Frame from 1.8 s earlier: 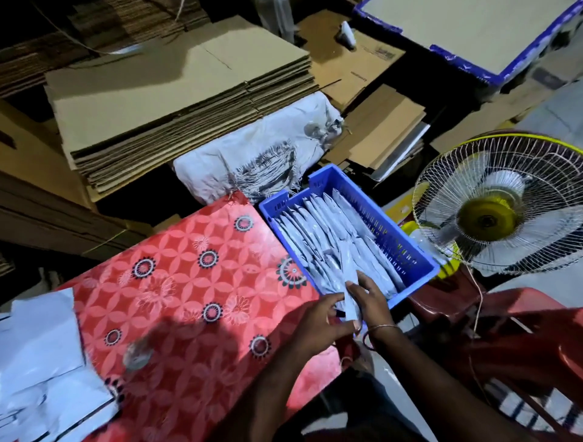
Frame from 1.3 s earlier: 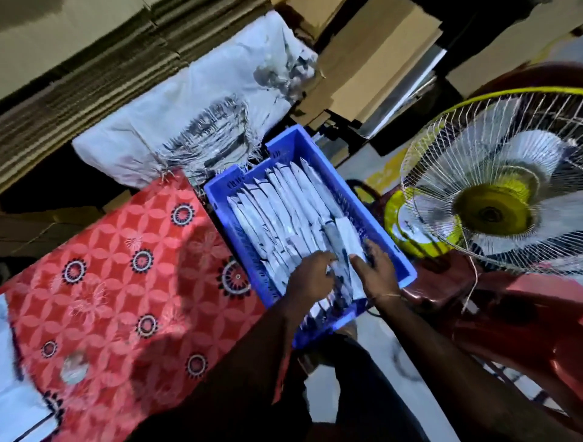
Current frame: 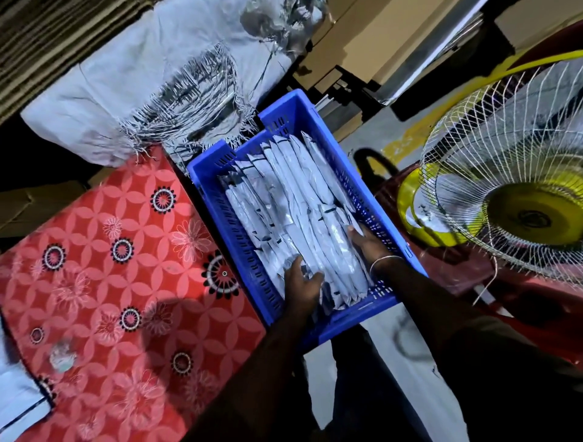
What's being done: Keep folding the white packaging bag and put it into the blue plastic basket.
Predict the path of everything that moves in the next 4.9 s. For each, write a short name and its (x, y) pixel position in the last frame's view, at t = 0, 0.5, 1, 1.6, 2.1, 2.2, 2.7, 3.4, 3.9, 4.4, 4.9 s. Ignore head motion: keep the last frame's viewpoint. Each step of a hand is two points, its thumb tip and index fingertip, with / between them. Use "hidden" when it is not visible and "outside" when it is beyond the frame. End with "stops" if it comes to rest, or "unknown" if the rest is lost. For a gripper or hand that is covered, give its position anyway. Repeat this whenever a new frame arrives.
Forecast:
white packaging bag: outside outside outside outside outside outside outside outside outside outside (8, 329)
left hand: (323, 274)/(303, 258) (327, 276)/(323, 265) (324, 281)/(307, 265) (319, 288)/(307, 267) (279, 310)/(264, 289) (267, 318)/(254, 293) (180, 397)/(177, 384) outside outside outside outside
right hand: (345, 223)/(349, 225) (332, 237)/(344, 223) (336, 235)/(352, 222) (339, 240)/(352, 232) (292, 276)/(299, 262) (278, 285)/(287, 265) (151, 407)/(188, 348) outside outside outside outside

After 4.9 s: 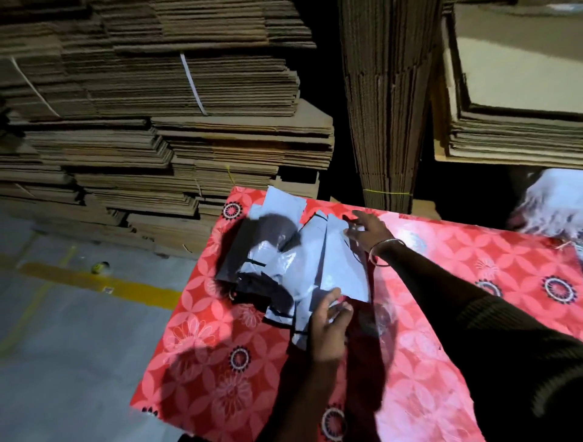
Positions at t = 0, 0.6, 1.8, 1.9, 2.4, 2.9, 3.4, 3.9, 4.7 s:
white packaging bag: (343, 261) (452, 375) (447, 375) (442, 374) (433, 370) (432, 369) (431, 369) (427, 368) (439, 357)
left hand: (353, 312)/(343, 297) outside (415, 362)/(413, 344) (433, 368)/(434, 339) (430, 366)/(429, 334) (426, 365)/(428, 334) (417, 366)/(409, 328) (406, 370)/(404, 329) (406, 383)/(414, 377)
right hand: (342, 233)/(350, 215) (493, 424)/(486, 391) (460, 399)/(463, 364) (450, 380)/(450, 346) (436, 370)/(440, 337) (435, 367)/(438, 336) (470, 382)/(485, 351) (491, 391)/(489, 362) (495, 404)/(497, 395)

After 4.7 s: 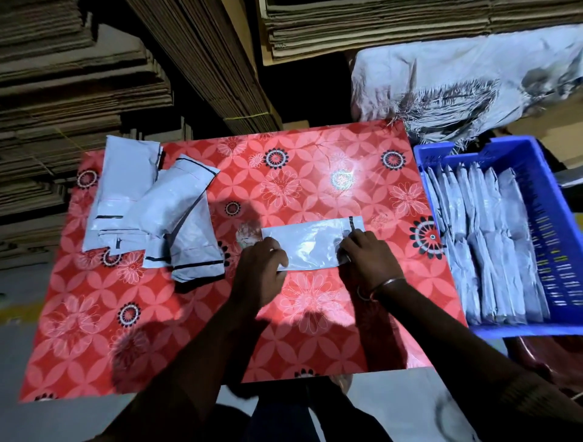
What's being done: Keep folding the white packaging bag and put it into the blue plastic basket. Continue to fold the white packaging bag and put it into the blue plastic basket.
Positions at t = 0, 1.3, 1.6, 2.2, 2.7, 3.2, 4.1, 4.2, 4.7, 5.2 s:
white packaging bag: (310, 244) (310, 246) (310, 247) (306, 246) (325, 270) (380, 288) (478, 230) (472, 208) (427, 195) (432, 195)
left hand: (278, 272)/(281, 265) (291, 242)/(280, 219) (281, 248)/(267, 222) (277, 252)/(259, 223) (315, 271)/(304, 266) (401, 300)/(389, 283) (504, 231)/(502, 206) (496, 219)/(493, 194) (448, 207)/(439, 189) (447, 201)/(440, 187)
right hand: (348, 261)/(349, 254) (309, 243)/(315, 216) (342, 243)/(354, 216) (351, 244)/(363, 220) (340, 274)/(343, 273) (405, 274)/(406, 260) (512, 192)/(493, 187) (499, 181)/(486, 175) (438, 183)/(428, 184) (453, 171)/(440, 174)

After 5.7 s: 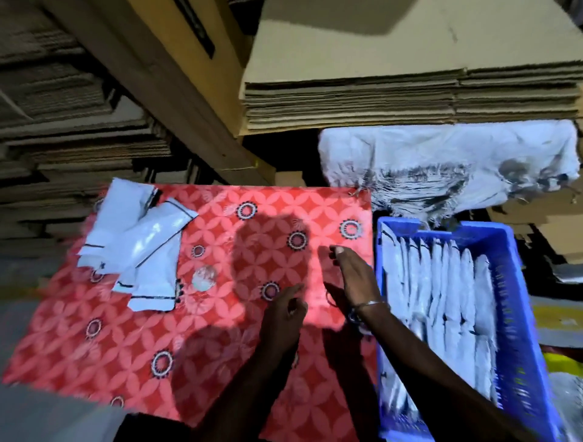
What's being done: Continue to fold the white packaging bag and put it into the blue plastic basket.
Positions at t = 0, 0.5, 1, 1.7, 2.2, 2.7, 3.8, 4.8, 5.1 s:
white packaging bag: (150, 235) (150, 235) (145, 242) (220, 276) (263, 314) (276, 311) (275, 312) (262, 309) (264, 285)
left hand: (306, 305)/(307, 287) (126, 296)/(127, 283) (116, 273)/(110, 264) (168, 299)/(170, 285) (220, 333)/(217, 316) (251, 304)/(250, 279) (252, 307)/(252, 283) (240, 308)/(235, 295) (228, 301)/(233, 295)
right hand: (337, 251)/(326, 253) (178, 248)/(176, 250) (155, 206)/(171, 206) (246, 279)/(262, 264) (279, 332)/(305, 310) (265, 301)/(273, 281) (265, 304)/(272, 280) (273, 313)/(288, 298) (275, 305)/(282, 292)

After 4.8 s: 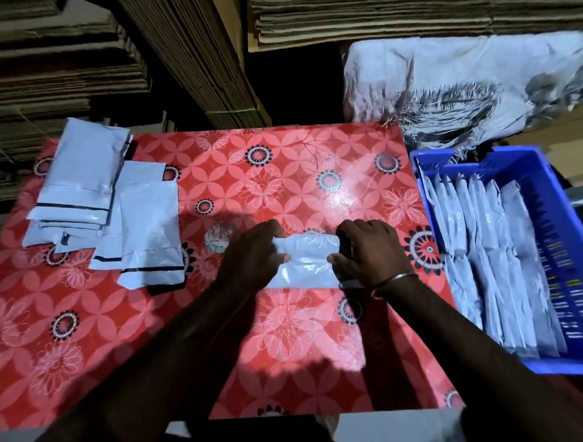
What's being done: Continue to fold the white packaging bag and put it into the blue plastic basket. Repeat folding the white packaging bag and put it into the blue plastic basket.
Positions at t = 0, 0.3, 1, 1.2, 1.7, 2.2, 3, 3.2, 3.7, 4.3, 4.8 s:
white packaging bag: (308, 261) (309, 230) (320, 239) (319, 240) (319, 242) (320, 244) (319, 244) (319, 243) (320, 254) (420, 241) (452, 206)
left hand: (288, 257)/(281, 241) (273, 250)/(284, 238) (306, 218)/(299, 196) (307, 219)/(296, 196) (305, 217)/(297, 195) (291, 220)/(282, 197) (279, 225)/(271, 203) (281, 228)/(273, 206) (313, 238)/(311, 226) (432, 224)/(427, 216) (458, 202)/(458, 193)
right hand: (333, 256)/(345, 237) (338, 244)/(341, 228) (319, 217)/(323, 192) (318, 217)/(323, 192) (320, 216)/(325, 192) (339, 216)/(345, 192) (359, 218)/(364, 195) (360, 218)/(368, 199) (338, 254)/(343, 248) (440, 222)/(440, 210) (459, 188)/(452, 183)

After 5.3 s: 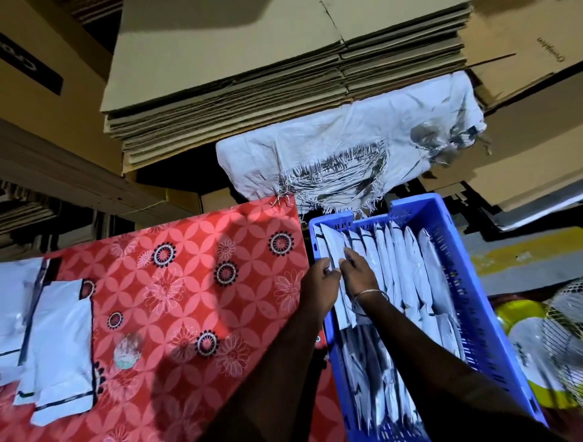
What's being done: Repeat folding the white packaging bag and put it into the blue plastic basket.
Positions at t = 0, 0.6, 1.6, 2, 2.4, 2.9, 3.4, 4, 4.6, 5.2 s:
white packaging bag: (64, 359) (64, 359) (62, 359) (75, 362) (149, 368) (175, 380) (194, 369) (187, 372) (194, 369) (176, 365)
left hand: (337, 272)/(336, 267) (255, 341)/(261, 326) (47, 438)/(53, 423) (35, 433)/(46, 411) (115, 425)/(115, 402) (140, 429)/(152, 395) (170, 405)/(177, 363) (156, 404)/(155, 370) (165, 390)/(159, 349) (132, 401)/(143, 393)
right hand: (341, 262)/(343, 251) (279, 286)/(275, 278) (42, 343)/(54, 307) (85, 321)/(90, 311) (182, 350)/(178, 353) (197, 396)/(205, 365) (184, 395)/(191, 354) (190, 391)/(202, 349) (219, 370)/(216, 338) (192, 392)/(202, 378)

